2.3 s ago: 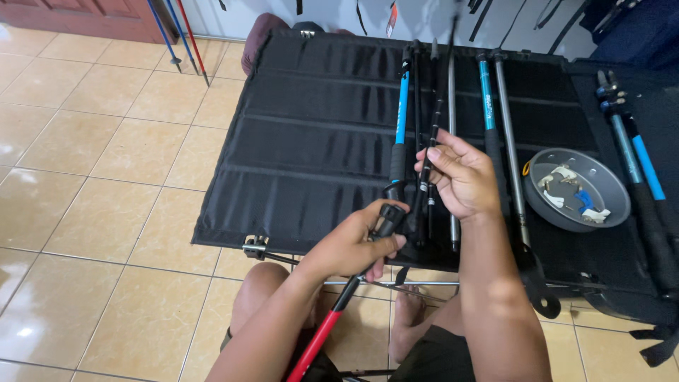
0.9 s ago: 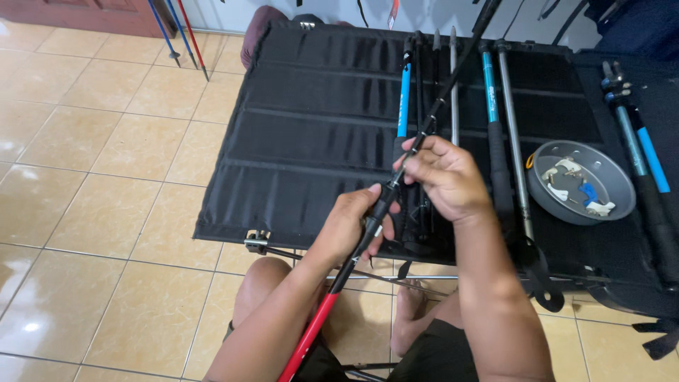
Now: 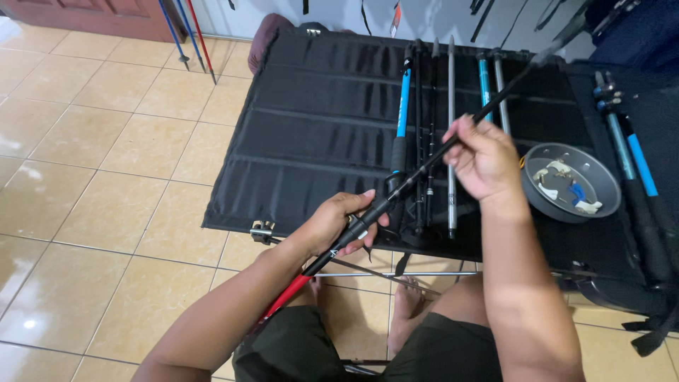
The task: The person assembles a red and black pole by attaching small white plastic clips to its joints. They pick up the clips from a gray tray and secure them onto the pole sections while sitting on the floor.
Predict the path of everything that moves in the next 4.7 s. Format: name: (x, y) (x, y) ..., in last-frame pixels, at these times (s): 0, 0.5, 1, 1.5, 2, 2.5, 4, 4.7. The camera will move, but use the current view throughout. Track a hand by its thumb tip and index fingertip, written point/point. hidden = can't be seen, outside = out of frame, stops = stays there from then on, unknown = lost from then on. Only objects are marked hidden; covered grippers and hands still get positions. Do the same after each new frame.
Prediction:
red and black trekking pole: (304, 277) (314, 285) (317, 286) (338, 268) (336, 244) (334, 241) (336, 247) (338, 246)
thin black pole section with gray tip: (488, 108) (448, 137) (436, 146) (408, 142) (384, 118) (378, 119) (379, 125) (380, 119)
white plastic lever clip: (548, 192) (548, 192) (548, 192) (548, 192) (548, 192) (548, 192) (561, 138) (370, 132)
left hand: (372, 192)/(384, 222) (380, 191)/(390, 221) (380, 187)/(392, 216) (387, 158)/(399, 183) (364, 139)/(385, 159) (361, 145)/(378, 159) (367, 152)/(369, 162) (359, 152)/(376, 161)
right hand: (466, 118)/(455, 124) (461, 118)/(450, 114) (468, 98)/(458, 94) (408, 125)/(411, 130) (558, 161)/(559, 159) (541, 172)/(536, 169) (551, 147)/(553, 138) (371, 145)/(378, 131)

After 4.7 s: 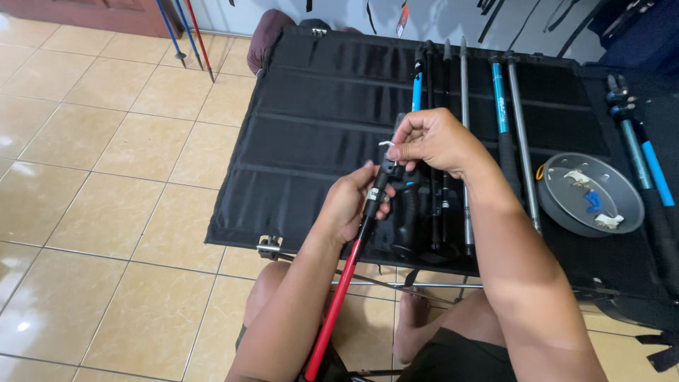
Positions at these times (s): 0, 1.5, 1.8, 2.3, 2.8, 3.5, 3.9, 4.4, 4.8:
thin black pole section with gray tip: (397, 129) (395, 130) (392, 138) (392, 139) (407, 142) (409, 139) stops
white plastic lever clip: (387, 144) (382, 166) (382, 167) (385, 168) (396, 172) (395, 167) (394, 165) (393, 164) (388, 165)
left hand: (374, 164)/(391, 173) (359, 162)/(368, 171) (365, 170)/(370, 172) (380, 166)/(383, 180) (389, 170)/(384, 168) (390, 163)/(385, 172) (390, 164)/(386, 170) (388, 162)/(391, 171) (383, 162)/(387, 167)
right hand: (388, 157)/(396, 143) (382, 168)/(383, 162) (385, 173)/(390, 170) (392, 175)/(395, 176) (403, 182)/(407, 174) (546, 169)/(551, 159) (588, 188)/(582, 182) (539, 147)/(549, 136) (410, 172)/(416, 163)

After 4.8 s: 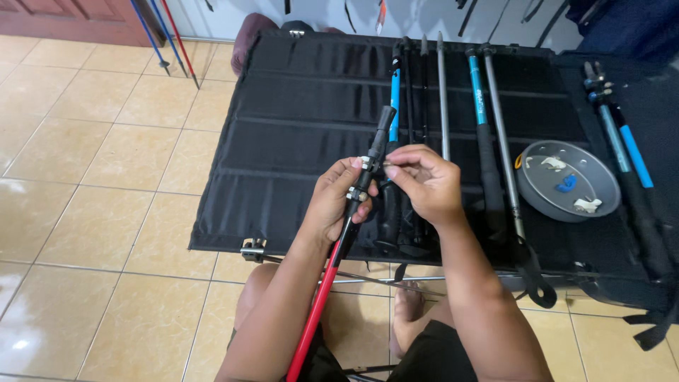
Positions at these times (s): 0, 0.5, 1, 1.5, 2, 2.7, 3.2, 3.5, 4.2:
right hand: (387, 168)/(392, 159) (382, 174)/(387, 168) (385, 168)/(385, 164) (381, 172)/(381, 164) (381, 175)/(381, 169) (379, 176)/(381, 169) (383, 171)/(386, 155) (377, 179)/(383, 164) (390, 163)/(380, 177)

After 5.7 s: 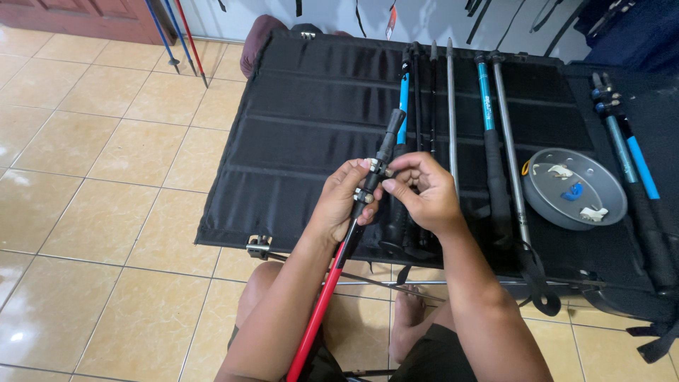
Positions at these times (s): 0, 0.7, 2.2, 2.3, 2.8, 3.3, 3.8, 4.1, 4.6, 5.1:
right hand: (385, 179)/(391, 160) (401, 164)/(390, 178) (390, 176)/(395, 163) (387, 179)/(393, 167) (388, 175)/(392, 165) (393, 170)/(390, 172) (393, 167)/(388, 179) (386, 176)/(391, 163) (386, 175)/(391, 169) (388, 174)/(391, 169)

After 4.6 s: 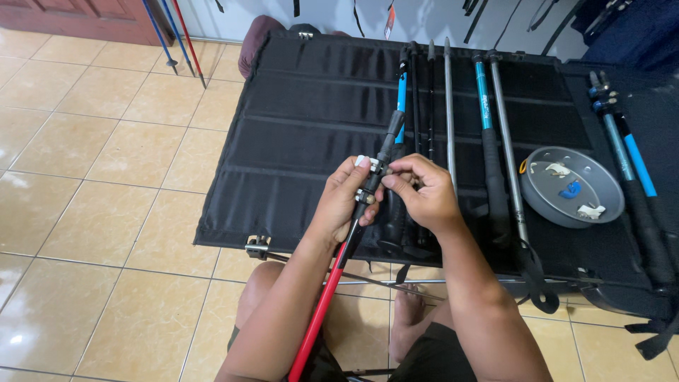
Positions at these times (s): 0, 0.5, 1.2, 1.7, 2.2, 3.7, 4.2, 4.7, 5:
left hand: (368, 158)/(372, 170) (372, 160)/(374, 162) (372, 161)/(375, 162) (374, 161)/(376, 164) (369, 165)/(373, 166) (362, 159)/(370, 167) (364, 158)/(374, 169) (367, 161)/(376, 170) (366, 159)/(391, 194)
right hand: (384, 175)/(389, 168) (387, 173)/(390, 168) (394, 165)/(388, 177) (394, 168)/(387, 182) (385, 174)/(387, 170) (387, 181)/(392, 165) (393, 168)/(387, 183) (397, 168)/(393, 184) (398, 166)/(393, 181)

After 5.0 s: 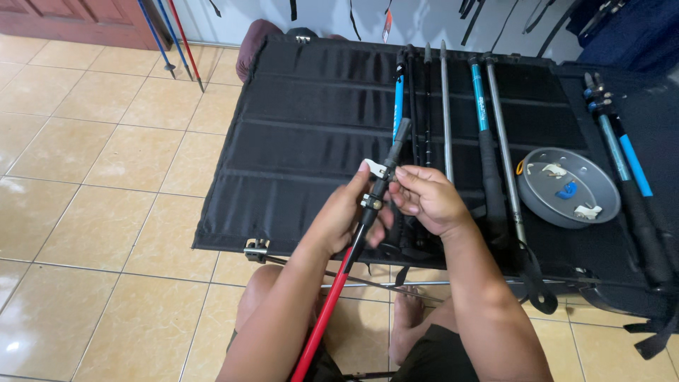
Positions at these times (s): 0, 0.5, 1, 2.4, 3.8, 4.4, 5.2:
red and black trekking pole: (342, 275) (350, 284) (341, 276) (351, 289) (355, 294) (350, 291) (356, 273)
thin black pole section with gray tip: (398, 143) (420, 149) (398, 137) (427, 148) (434, 150) (424, 147) (413, 137)
white plastic lever clip: (376, 168) (391, 174) (371, 164) (396, 179) (399, 180) (397, 180) (399, 170)
small metal thumb nut: (394, 175) (409, 183) (392, 174) (411, 186) (417, 190) (408, 185) hidden
left hand: (365, 162)/(390, 197) (381, 169)/(408, 213) (361, 162)/(389, 191) (385, 172)/(410, 221) (390, 170)/(417, 224) (387, 173)/(408, 222) (386, 192)/(396, 203)
right hand: (397, 169)/(392, 184) (413, 173)/(383, 163) (397, 175)/(399, 167) (421, 169)/(387, 167) (425, 183)/(379, 167) (415, 180)/(386, 174) (410, 160)/(398, 155)

